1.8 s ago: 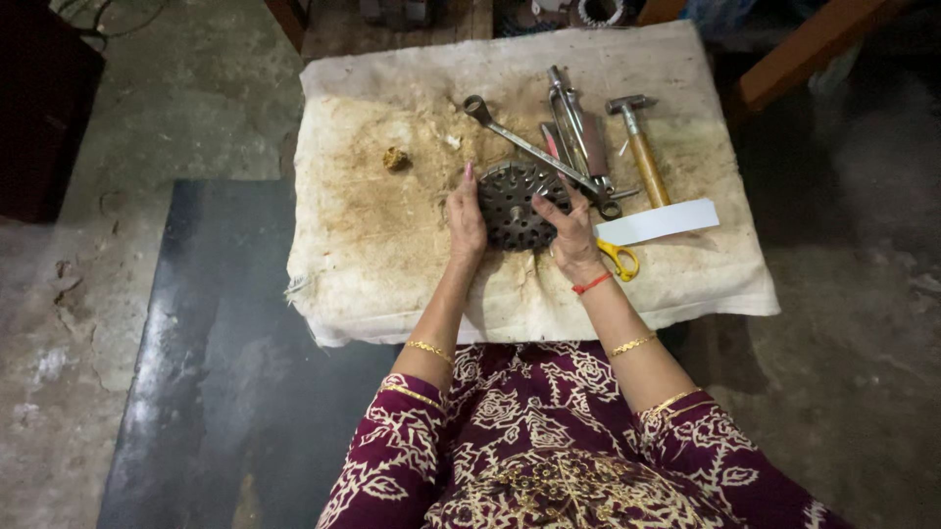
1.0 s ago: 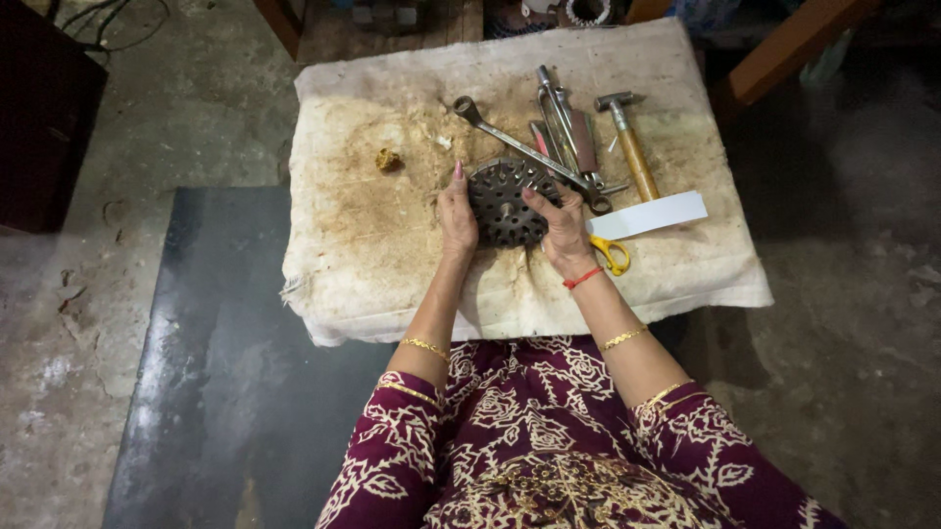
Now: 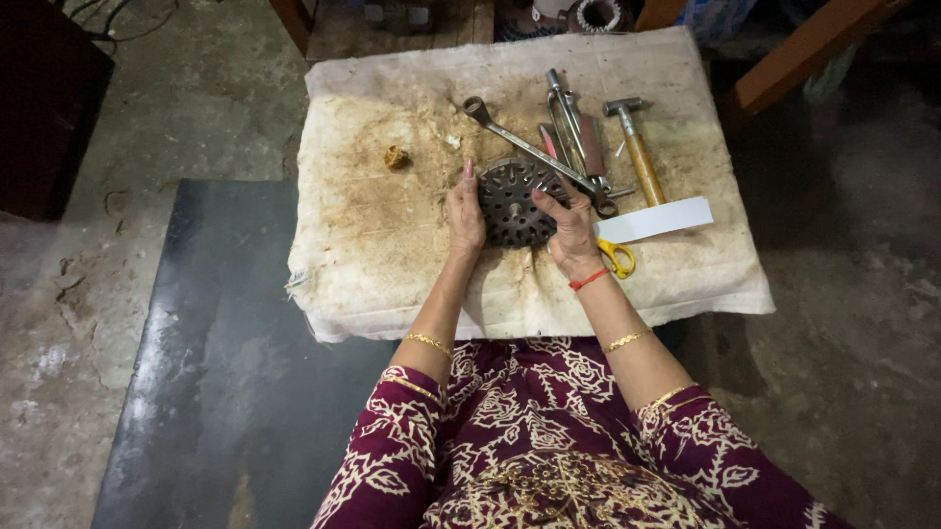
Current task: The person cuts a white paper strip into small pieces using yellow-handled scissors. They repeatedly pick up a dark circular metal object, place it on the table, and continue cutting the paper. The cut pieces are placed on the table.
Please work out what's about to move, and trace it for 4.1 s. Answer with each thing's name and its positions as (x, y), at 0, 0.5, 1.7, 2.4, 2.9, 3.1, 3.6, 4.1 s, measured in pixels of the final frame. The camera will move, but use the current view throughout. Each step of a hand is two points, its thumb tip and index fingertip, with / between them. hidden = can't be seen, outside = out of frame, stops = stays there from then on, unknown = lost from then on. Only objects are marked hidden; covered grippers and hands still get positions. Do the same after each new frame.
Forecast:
left hand: (470, 174)/(483, 190) (470, 174)/(481, 172) (467, 170)/(484, 193) (466, 172)/(468, 159) (464, 169)/(480, 185) (465, 167)/(480, 174) (467, 174)/(464, 170) (533, 196)/(521, 182)

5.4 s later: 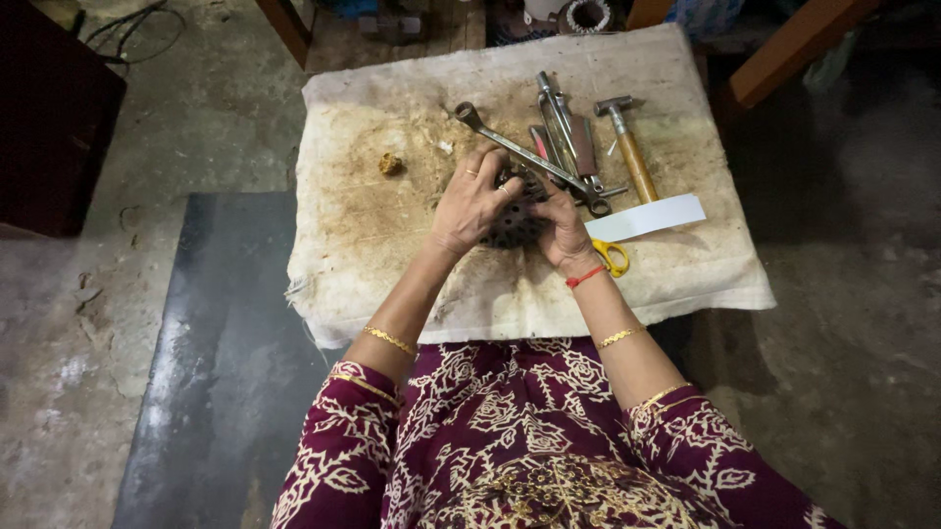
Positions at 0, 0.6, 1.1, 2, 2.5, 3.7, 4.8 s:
dark round perforated metal stator with shaft: (513, 210) (514, 209) (506, 205) (511, 199) (508, 197) (507, 195) (496, 199)
left hand: (507, 197)/(515, 183) (502, 194)/(507, 177) (493, 184)/(483, 176) (496, 178)/(482, 179) (496, 180)/(482, 178) (498, 179)/(489, 177) (533, 202)/(480, 167)
right hand: (532, 210)/(521, 170) (530, 211)/(519, 177) (529, 209)/(523, 181) (527, 212)/(519, 178) (525, 210)/(515, 177) (525, 211)/(516, 174) (558, 182)/(564, 180)

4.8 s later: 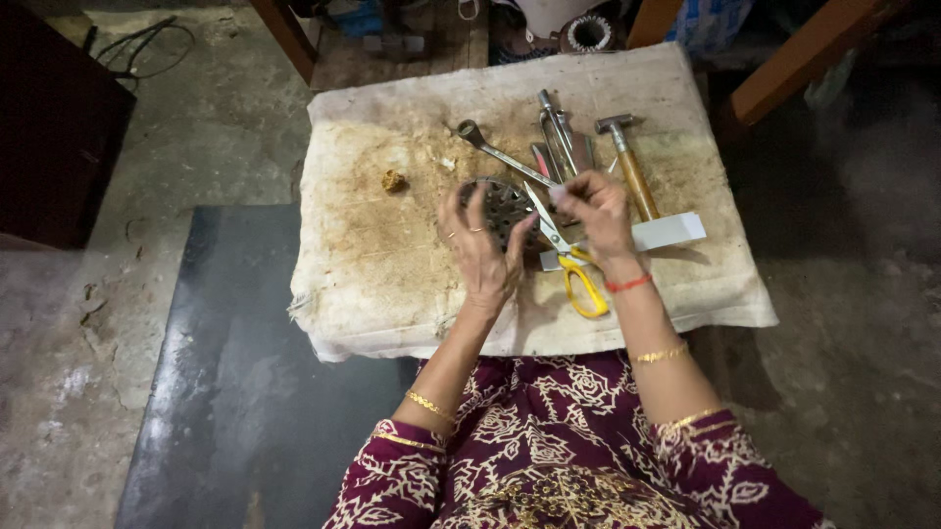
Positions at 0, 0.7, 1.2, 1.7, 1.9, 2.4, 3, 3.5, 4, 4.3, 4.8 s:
dark round perforated metal stator with shaft: (496, 212) (486, 203) (479, 161) (479, 163) (473, 170) stops
long white paper strip: (640, 237) (640, 237) (640, 237) (640, 237) (640, 237) (640, 237) (612, 234) (646, 238) (612, 223) (601, 224) (593, 209)
small white paper piece: (557, 193) (576, 189) (584, 183) (581, 185) (582, 182) (529, 231) (514, 232) (522, 235) stops
left hand: (534, 217)/(481, 182) (536, 212)/(435, 176) (515, 207)/(446, 115) (499, 217)/(467, 111) (497, 195)/(435, 159) (523, 235)/(521, 241) (518, 228)/(520, 221) (522, 234)/(518, 234) stops
right hand: (558, 196)/(564, 194) (575, 190)/(582, 192) (581, 185)/(587, 186) (579, 188)/(587, 186) (579, 185)/(586, 184) (521, 246)/(527, 236) (582, 243)/(573, 228) (615, 220)/(614, 210) (590, 222)/(590, 205) (579, 219)/(573, 208) (572, 199)/(568, 189)

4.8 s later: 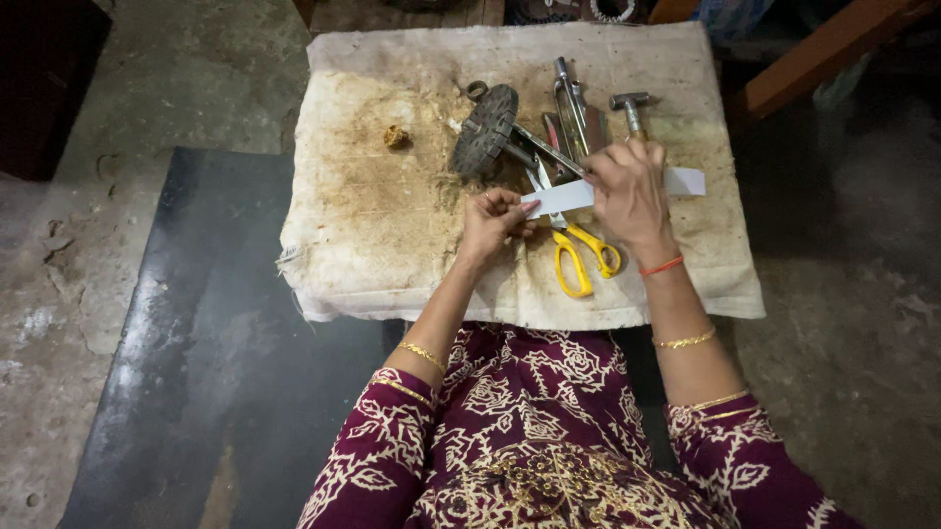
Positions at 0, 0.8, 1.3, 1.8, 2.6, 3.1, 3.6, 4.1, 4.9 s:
long white paper strip: (612, 187) (609, 157) (609, 159) (607, 156) (609, 156) (604, 160) (590, 148) (579, 145) (589, 153)
yellow-handled scissors: (563, 228) (563, 228) (563, 228) (563, 228) (563, 228) (563, 228) (550, 233) (560, 251) (559, 258)
left hand: (528, 203)/(526, 204) (525, 202)/(519, 208) (526, 203)/(521, 208) (522, 199)/(524, 204) (522, 199)/(522, 206) (522, 200)/(524, 204) (515, 193)/(512, 200) stops
right hand: (587, 175)/(584, 164) (537, 205)/(534, 200) (535, 209)/(531, 203) (535, 207)/(532, 202) (535, 206)/(532, 203) (534, 207)/(532, 202) (558, 263)/(567, 233) (578, 265)/(588, 242) (580, 283)/(573, 270)

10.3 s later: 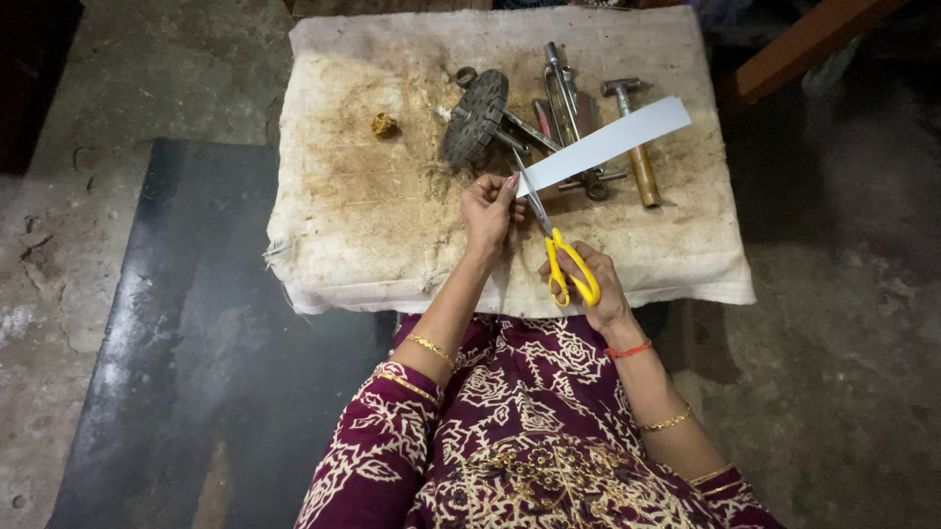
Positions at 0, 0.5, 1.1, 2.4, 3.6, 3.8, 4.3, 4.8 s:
long white paper strip: (603, 144) (601, 145) (601, 142) (598, 150) (599, 164) (601, 164) (603, 166) (603, 172)
right hand: (563, 252)/(554, 259) (563, 252)/(554, 261) (563, 250)/(553, 260) (559, 251)/(556, 260) (557, 244)/(552, 252) (556, 243)/(551, 250) (553, 241)/(550, 253) (551, 235)/(549, 251)

